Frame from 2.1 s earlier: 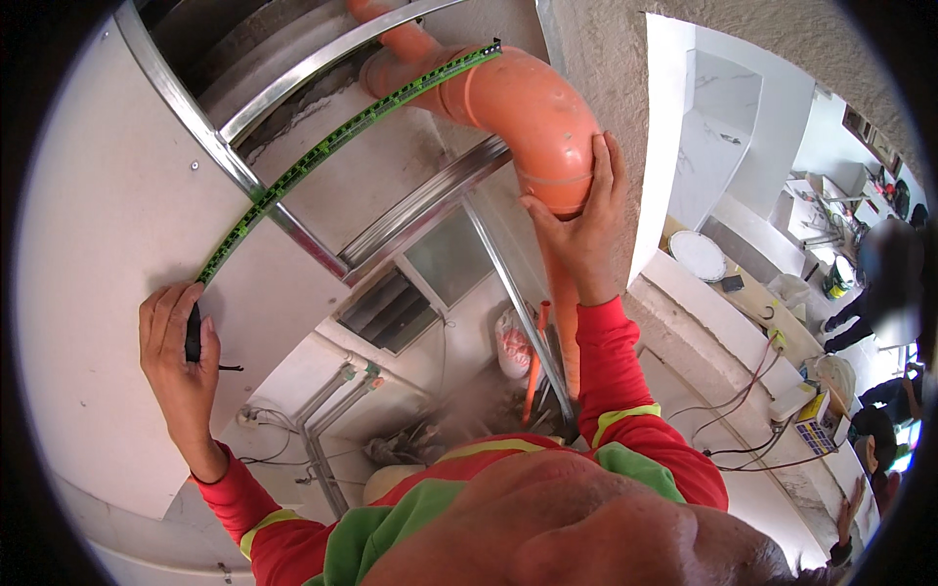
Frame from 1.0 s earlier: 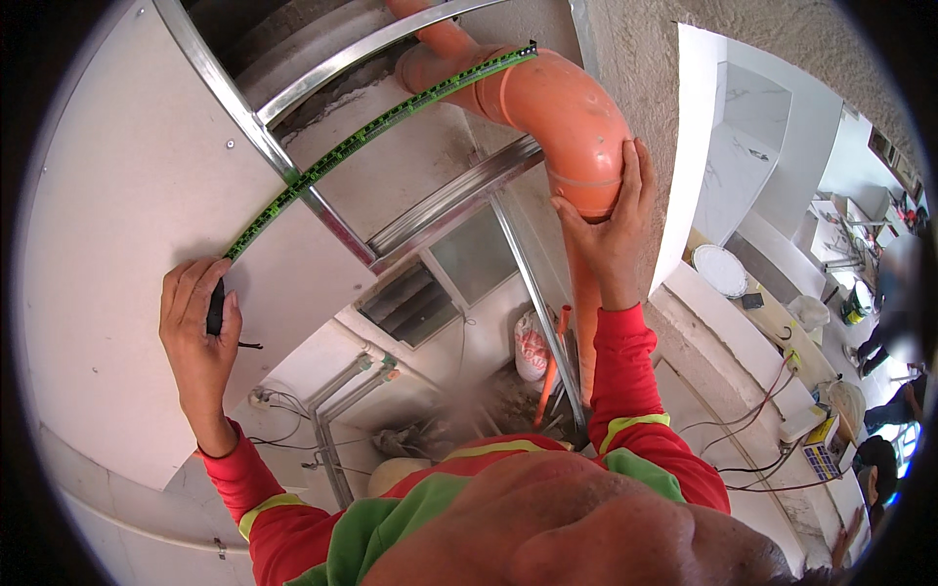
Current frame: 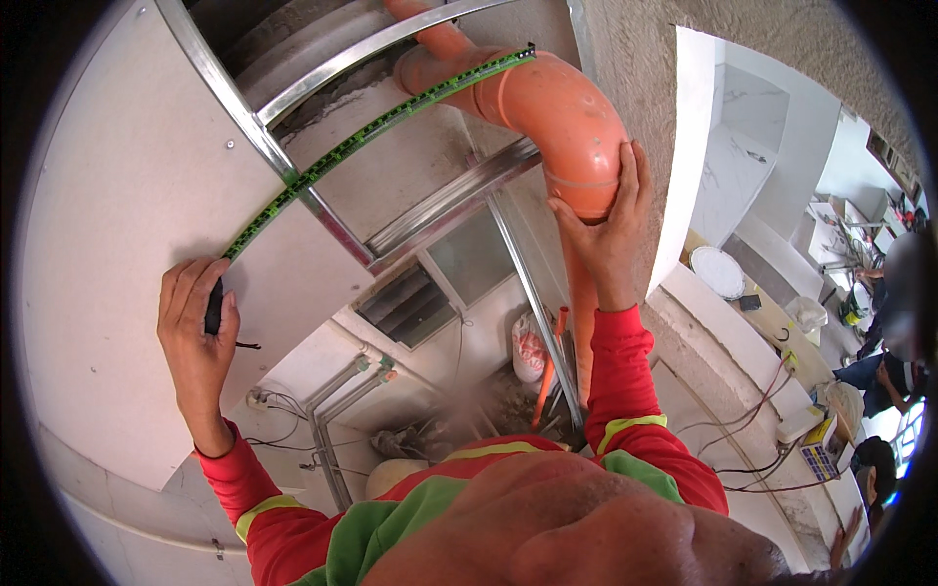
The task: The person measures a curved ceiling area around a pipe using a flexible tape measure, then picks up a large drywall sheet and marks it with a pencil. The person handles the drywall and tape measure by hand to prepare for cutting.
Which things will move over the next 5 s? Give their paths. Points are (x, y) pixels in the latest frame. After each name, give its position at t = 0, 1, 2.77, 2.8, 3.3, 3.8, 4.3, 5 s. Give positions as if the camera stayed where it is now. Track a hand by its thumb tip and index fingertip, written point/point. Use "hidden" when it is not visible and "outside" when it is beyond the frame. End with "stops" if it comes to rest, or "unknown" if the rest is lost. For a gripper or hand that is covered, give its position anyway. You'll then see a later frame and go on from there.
left hand: (221, 297)/(220, 264) (222, 297)/(220, 264) (219, 303)/(216, 270) (218, 304)/(215, 271) (204, 288)/(205, 256) stops
right hand: (558, 203)/(627, 144) (559, 197)/(628, 142) (553, 209)/(627, 147) (552, 210)/(627, 149) (540, 204)/(618, 145) stops

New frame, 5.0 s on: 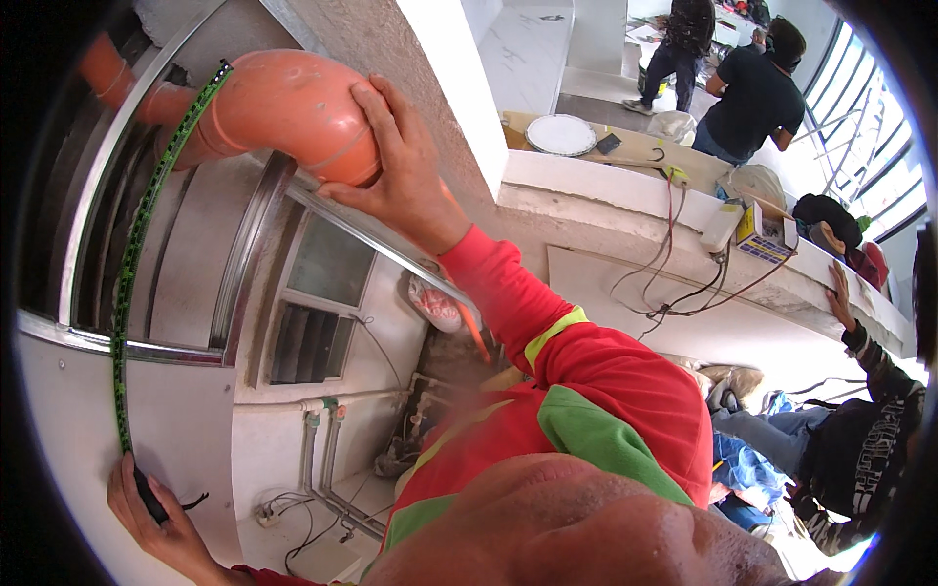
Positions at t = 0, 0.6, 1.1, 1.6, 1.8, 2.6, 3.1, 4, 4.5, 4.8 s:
right hand: (325, 196)/(359, 89) (323, 197)/(360, 87) (328, 188)/(361, 84) (340, 177)/(366, 79) (337, 176)/(363, 77) (340, 182)/(360, 81) (332, 182)/(362, 79) (338, 178)/(360, 79) (335, 189)/(361, 86) (330, 191)/(354, 87)

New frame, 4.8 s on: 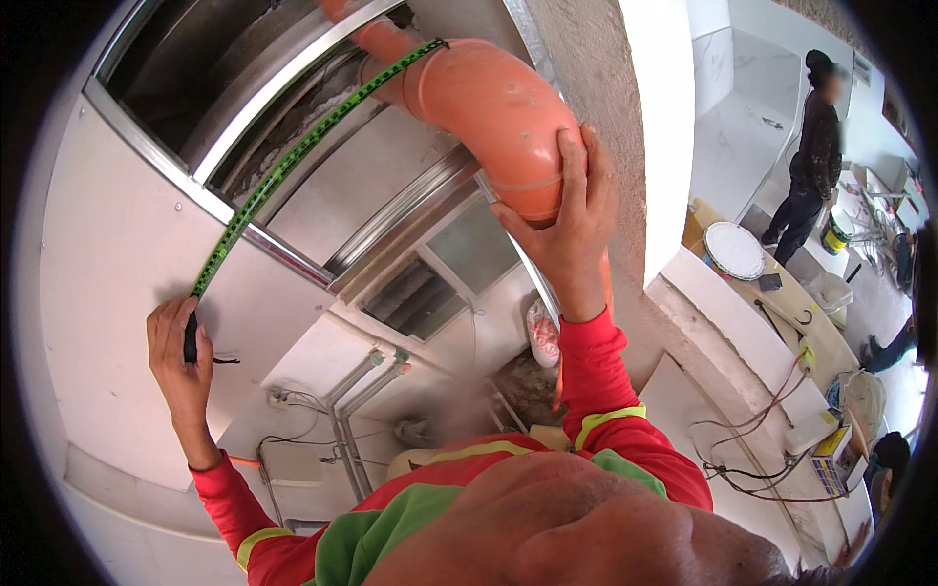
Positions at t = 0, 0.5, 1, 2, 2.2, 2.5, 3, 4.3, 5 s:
black tape measure with green blade: (191, 337) (189, 340) (190, 340) (197, 336) (200, 335) (202, 335) (203, 333) (197, 341) (472, 365)
left hand: (194, 328)/(189, 301) (192, 331)/(187, 302) (193, 328)/(189, 301) (204, 320)/(194, 296) (205, 320)/(195, 297) (205, 320)/(196, 296) (206, 319)/(195, 296) (204, 325)/(195, 304) (447, 372)/(465, 349)
right hand: (504, 206)/(565, 127) (497, 208)/(560, 129) (501, 208)/(563, 130) (509, 198)/(573, 121) (512, 196)/(572, 121) (512, 195)/(574, 122) (516, 196)/(574, 121) (516, 195)/(574, 122) (464, 381)/(485, 336)

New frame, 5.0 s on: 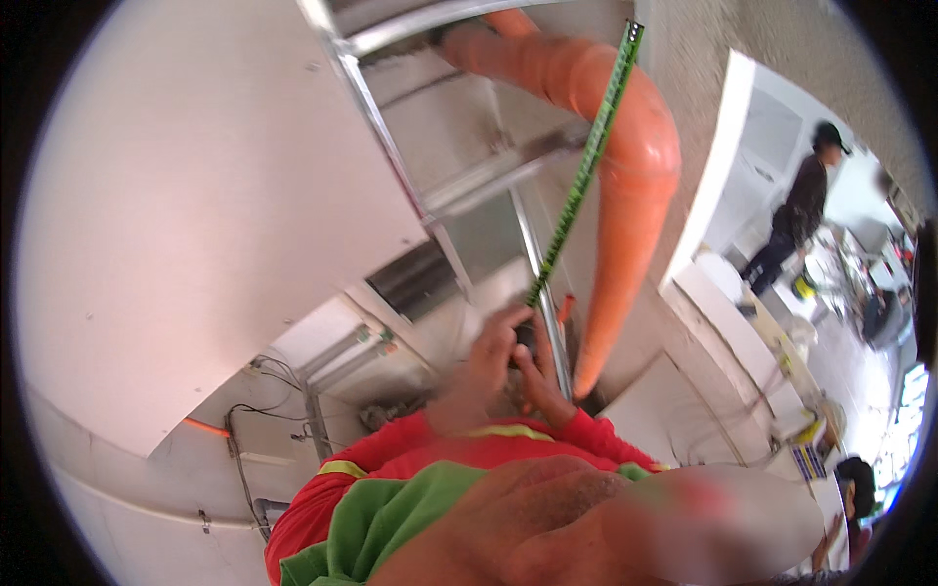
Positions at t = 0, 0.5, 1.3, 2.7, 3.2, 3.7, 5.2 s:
black tape measure with green blade: (523, 334) (512, 290) (499, 344) (482, 333) (480, 333) (488, 337) (567, 302)
left hand: (509, 335)/(523, 315) (470, 204)/(493, 176) (368, 31)/(366, 36) unknown
right hand: (510, 350)/(527, 310) (506, 292)/(508, 256) (500, 341)/(505, 319) (467, 332)/(482, 317) (462, 334)/(478, 319) (466, 334)/(482, 319) (553, 290)/(558, 283)

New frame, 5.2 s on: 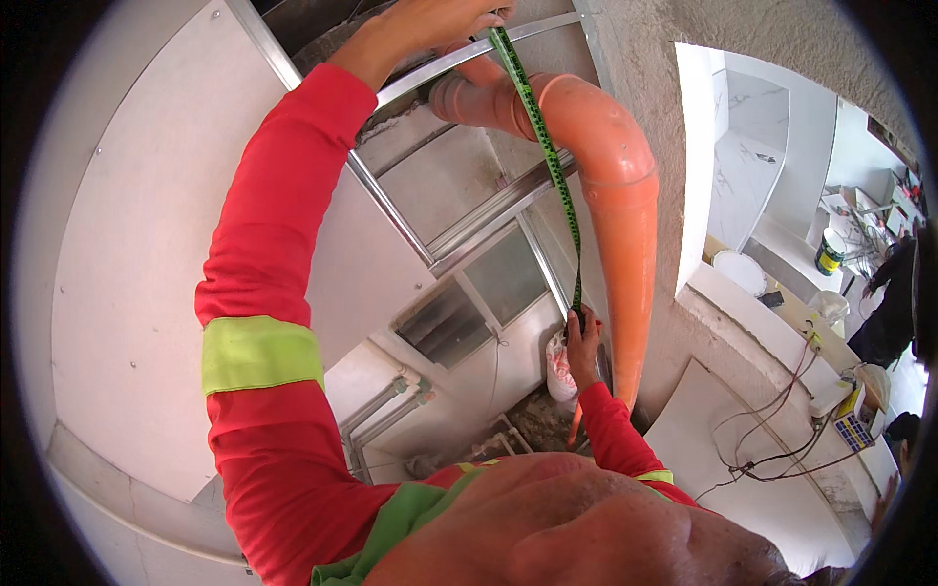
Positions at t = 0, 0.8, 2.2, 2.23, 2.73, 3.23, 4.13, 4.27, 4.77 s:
black tape measure with green blade: (579, 322) (564, 333) (571, 335) (575, 338) (630, 421) (634, 496) (569, 559) (572, 557) (586, 565)
left hand: (499, 22)/(492, 17) (501, 26)/(498, 9) (488, 27)/(477, 17) (488, 28)/(477, 19) (698, 153)/(704, 126) (643, 468)/(636, 465) (570, 549)/(577, 546) (570, 550)/(575, 546) (594, 551)/(594, 551)
right hand: (571, 316)/(575, 308) (557, 330)/(556, 325) (557, 338)/(559, 331) (559, 344)/(562, 335) (626, 417)/(634, 393) (619, 497)/(642, 482) (558, 550)/(576, 555) (563, 550)/(586, 555) (602, 571)/(604, 559)

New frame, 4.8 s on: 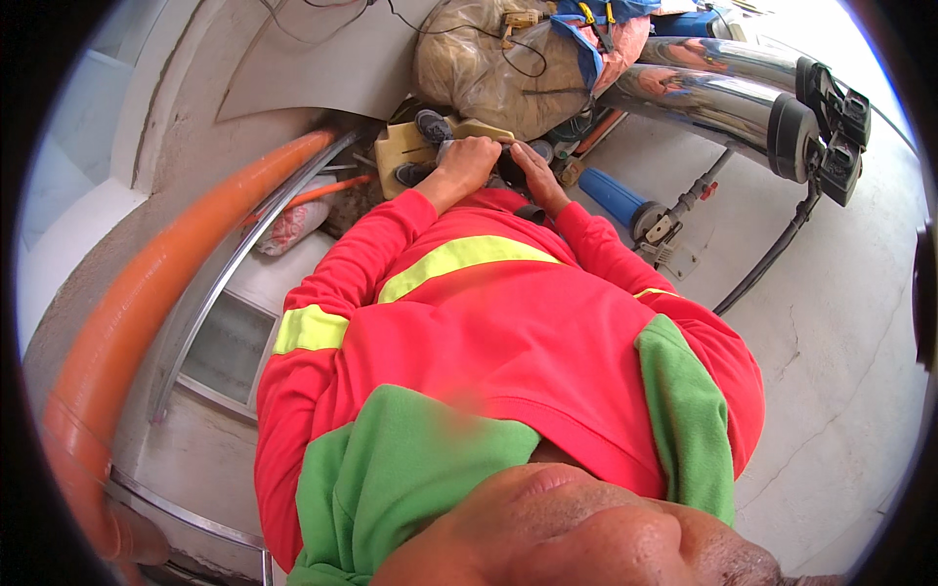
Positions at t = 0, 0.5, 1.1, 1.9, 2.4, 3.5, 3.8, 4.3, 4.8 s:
left hand: (488, 158)/(488, 156) (486, 162)/(483, 157) (490, 164)/(478, 158) (386, 172)/(380, 173) (377, 220)/(373, 221) (370, 230)/(372, 231) (362, 227)/(365, 227) (386, 174)/(380, 173) (364, 165)/(360, 163)
right hand: (515, 148)/(497, 144) (499, 151)/(489, 152) (502, 145)/(491, 142) (685, 297)/(665, 338) outside outside outside (654, 526)/(651, 515) (537, 543)/(512, 515)

